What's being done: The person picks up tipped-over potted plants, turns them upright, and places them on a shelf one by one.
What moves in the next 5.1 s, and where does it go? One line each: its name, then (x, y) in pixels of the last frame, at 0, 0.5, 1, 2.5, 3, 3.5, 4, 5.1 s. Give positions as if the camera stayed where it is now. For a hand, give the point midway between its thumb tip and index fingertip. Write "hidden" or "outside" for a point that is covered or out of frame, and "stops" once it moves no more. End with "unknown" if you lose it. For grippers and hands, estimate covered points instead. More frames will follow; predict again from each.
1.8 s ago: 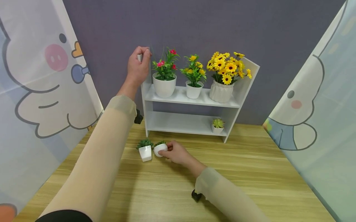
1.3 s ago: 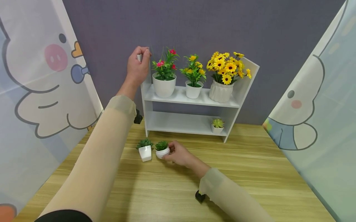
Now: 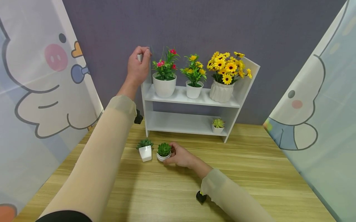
green succulent in round white pot: (164, 152) (169, 143) (184, 129) (190, 124) stops
right hand: (163, 158) (169, 147) (184, 133) (191, 128) (191, 127) (193, 129) (198, 135) (171, 160)

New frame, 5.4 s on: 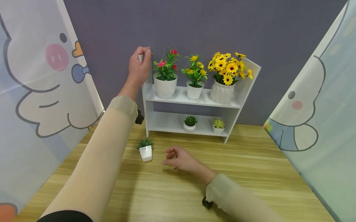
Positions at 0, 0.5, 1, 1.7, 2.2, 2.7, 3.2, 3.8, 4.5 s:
dark green succulent in square white pot: (146, 150) (146, 150) (145, 149) (148, 148) (149, 149) (150, 149) (154, 149) stops
right hand: (163, 160) (149, 158) (144, 156) (147, 151) (145, 151) (149, 151) (156, 154) stops

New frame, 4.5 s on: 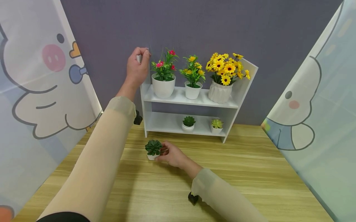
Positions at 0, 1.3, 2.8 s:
dark green succulent in square white pot: (154, 150) (159, 130) (162, 121)
right hand: (154, 156) (162, 132) (164, 123)

